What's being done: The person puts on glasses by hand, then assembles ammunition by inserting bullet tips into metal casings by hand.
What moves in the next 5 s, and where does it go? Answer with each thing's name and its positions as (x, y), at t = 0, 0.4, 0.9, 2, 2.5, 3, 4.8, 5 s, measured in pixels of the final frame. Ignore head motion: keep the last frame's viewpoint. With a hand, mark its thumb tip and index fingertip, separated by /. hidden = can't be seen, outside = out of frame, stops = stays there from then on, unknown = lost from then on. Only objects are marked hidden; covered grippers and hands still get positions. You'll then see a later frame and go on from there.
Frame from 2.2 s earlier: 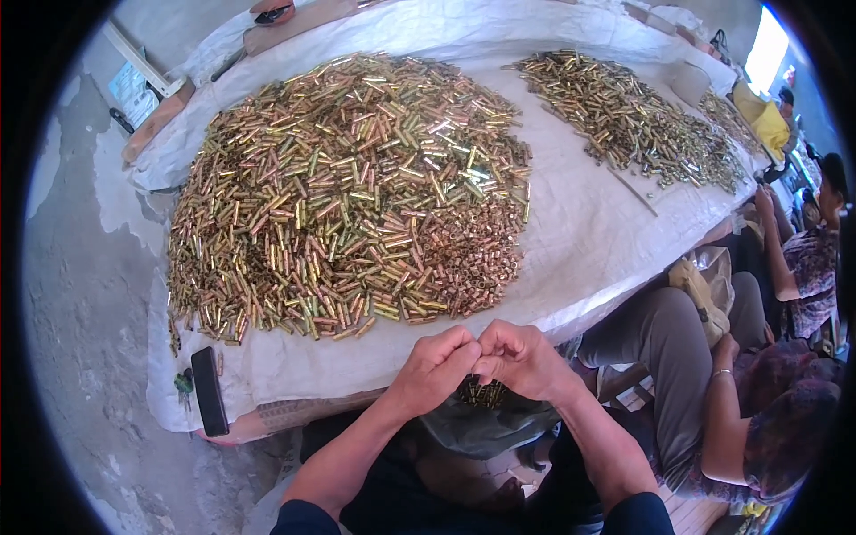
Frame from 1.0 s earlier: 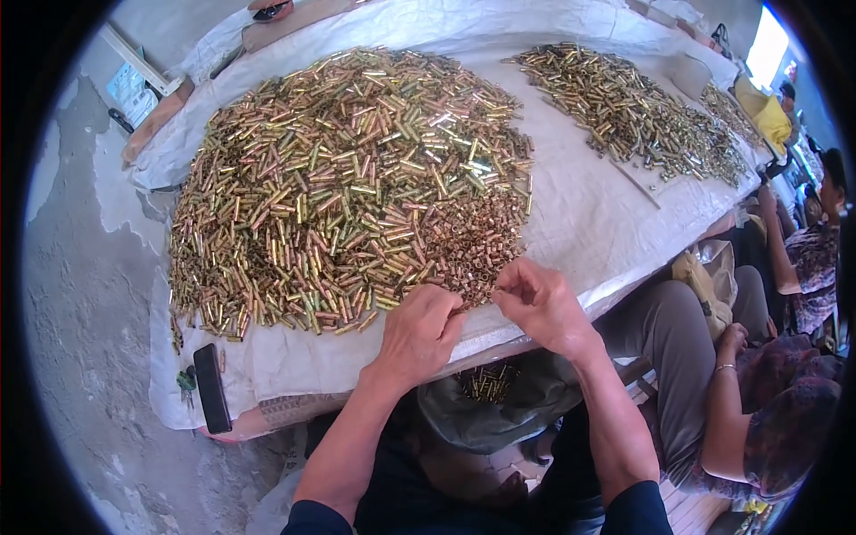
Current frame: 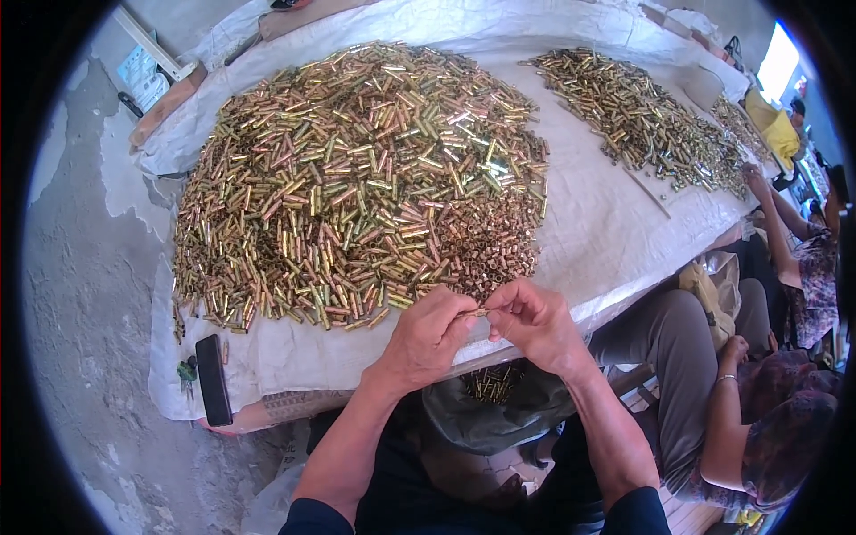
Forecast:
brass metal casing: (471, 313) (480, 340) (491, 372) hidden hidden hidden hidden hidden
left hand: (472, 321)/(471, 308) (486, 333)/(482, 340) (487, 349)/(485, 350) (450, 293)/(449, 289) (463, 308)/(471, 292) (449, 294)/(449, 276) (425, 307)/(423, 296) (411, 315)/(407, 305)
right hand: (491, 316)/(489, 310) (488, 344)/(496, 341) (508, 347)/(513, 344) (517, 300)/(525, 292) (503, 294)/(500, 286) (482, 309)/(482, 302) (502, 299)/(506, 293) (467, 302)/(472, 292)

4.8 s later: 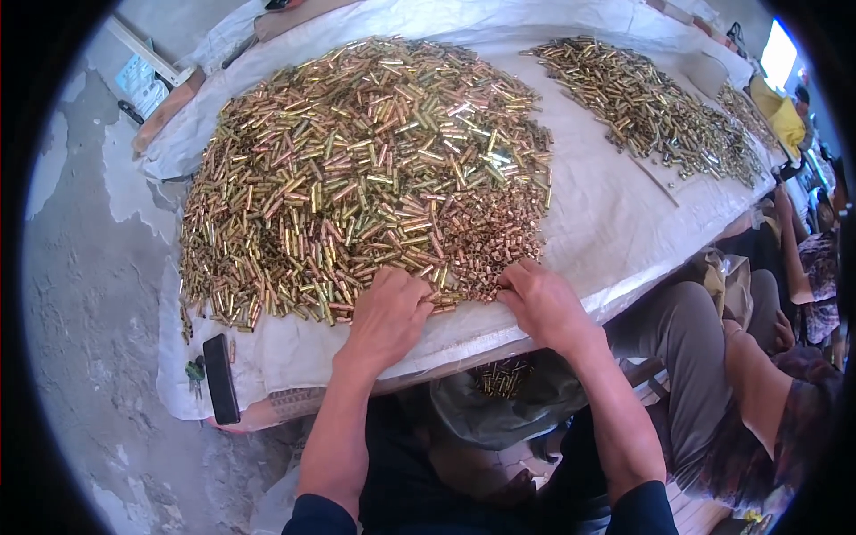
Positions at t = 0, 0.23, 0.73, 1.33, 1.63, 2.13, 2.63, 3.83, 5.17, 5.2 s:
left hand: (425, 304)/(423, 293) (411, 312)/(407, 302) (425, 300)/(420, 291) (469, 314)/(471, 302) (463, 323)/(462, 310) (468, 322)/(470, 308) (489, 341)/(492, 344) (448, 304)/(444, 296) (464, 318)/(462, 301) (463, 318)/(461, 301)
right hand: (504, 294)/(507, 287) (468, 297)/(474, 287) (486, 277)/(494, 272) (505, 300)/(505, 291) (483, 315)/(483, 307) (486, 317)/(485, 312) (497, 340)/(503, 342) (491, 289)/(491, 282) (484, 311)/(482, 304) (484, 311)/(482, 304)

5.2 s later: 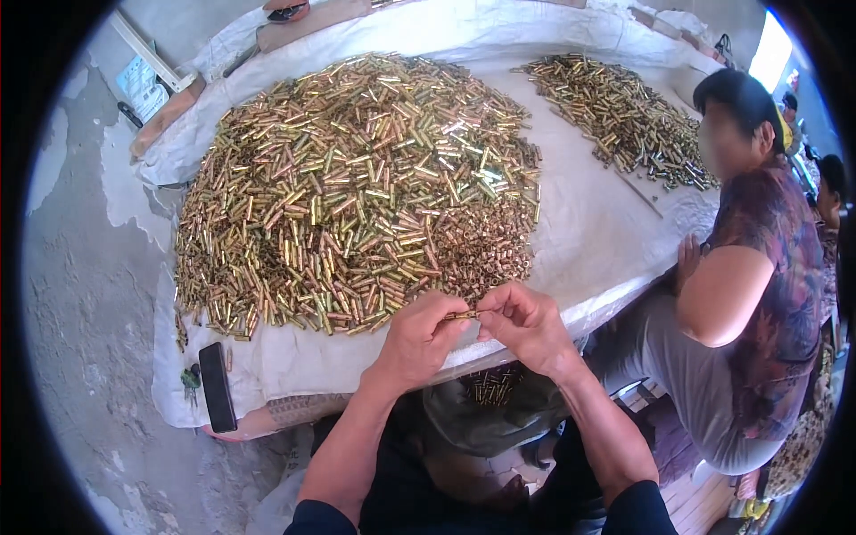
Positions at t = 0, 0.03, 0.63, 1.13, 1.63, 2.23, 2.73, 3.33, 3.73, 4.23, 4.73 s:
left hand: (462, 324)/(460, 308) (462, 324)/(460, 308) (463, 324)/(463, 310) (483, 341)/(485, 352) (437, 258)/(452, 225) (441, 298)/(456, 264) (442, 304)/(452, 280) (459, 321)/(453, 311) (453, 322)/(453, 308) (470, 323)/(473, 307) (474, 320)/(477, 302)
right hand: (482, 318)/(480, 311) (481, 318)/(479, 311) (477, 324)/(479, 315) (486, 353)/(496, 346) (513, 302)/(512, 292) (513, 302)/(515, 295) (504, 308)/(509, 301) (509, 307)/(510, 302) (504, 302)/(503, 299) (492, 314)/(496, 312) (486, 315)/(488, 309)

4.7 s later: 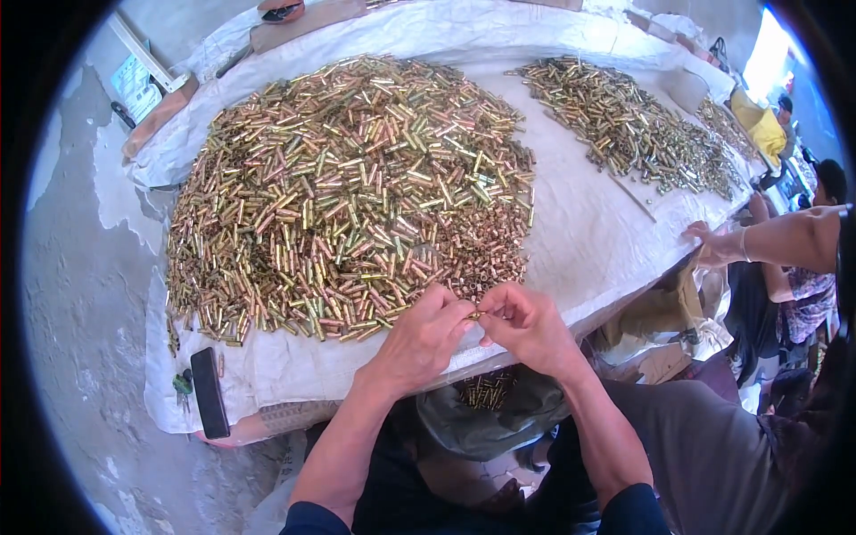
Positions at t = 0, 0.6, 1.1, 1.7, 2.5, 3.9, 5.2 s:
left hand: (468, 326)/(471, 307) (491, 332)/(485, 342) (481, 357)/(484, 352) (456, 278)/(446, 265) (433, 316)/(429, 309) (463, 327)/(467, 311) (469, 320)/(470, 315)
right hand: (480, 321)/(482, 315) (490, 343)/(495, 340) (516, 319)/(518, 316) (480, 317)/(490, 307) (483, 312)/(489, 306) (490, 307)/(493, 306) (483, 320)/(484, 315)

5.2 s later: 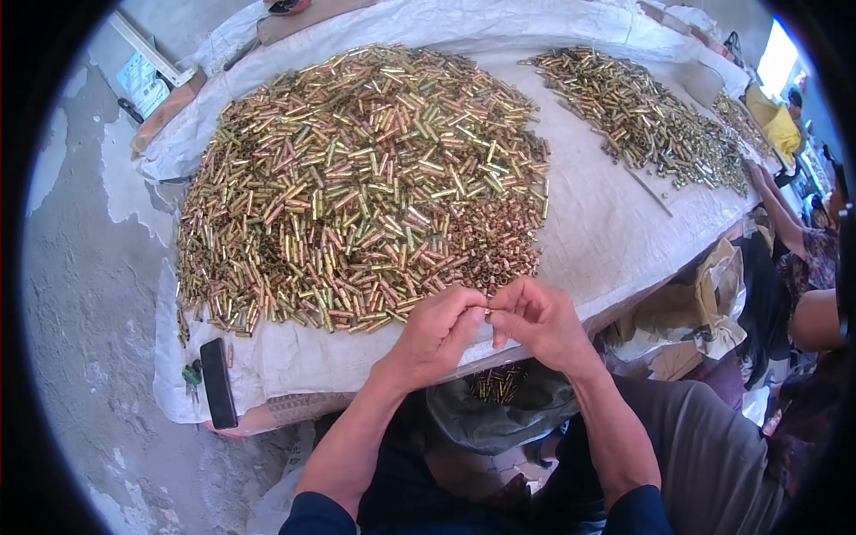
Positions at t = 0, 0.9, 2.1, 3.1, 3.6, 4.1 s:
left hand: (480, 313)/(482, 309) (513, 335)/(507, 354) (468, 305)/(472, 292) (478, 314)/(480, 305) (510, 333)/(507, 341) (466, 336)/(470, 320)
right hand: (495, 314)/(496, 308) (515, 355)/(529, 353) (505, 300)/(504, 298) (491, 315)/(494, 310) (508, 345)/(515, 340) (526, 304)/(524, 297)

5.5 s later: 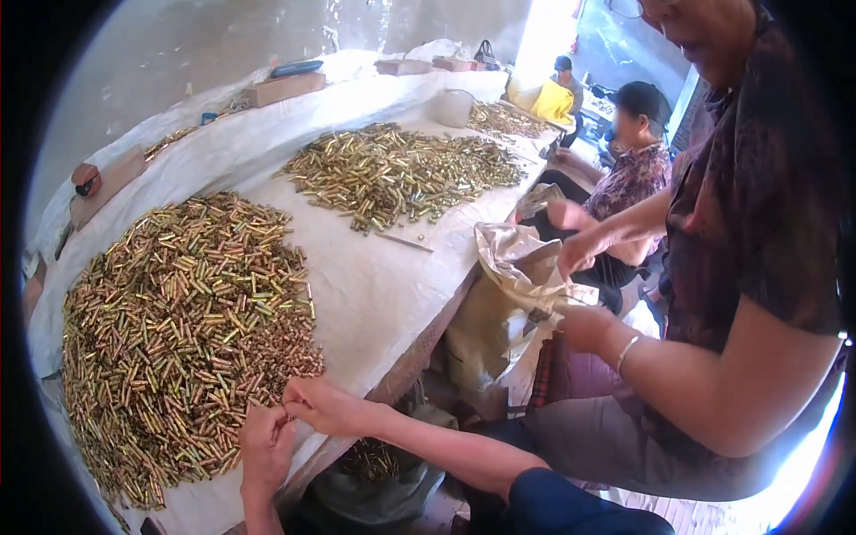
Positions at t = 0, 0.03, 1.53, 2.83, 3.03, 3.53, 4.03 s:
left hand: (291, 429)/(284, 419) (289, 430)/(283, 420) (297, 418)/(291, 406) (321, 422)/(326, 438) (325, 424)/(329, 441) (305, 419)/(312, 438) (288, 425)/(283, 417)
right hand: (289, 406)/(294, 403) (287, 409)/(291, 405) (308, 409)/(303, 403) (328, 434)/(338, 435) (332, 436)/(343, 440) (317, 429)/(328, 431) (319, 395)/(317, 389)

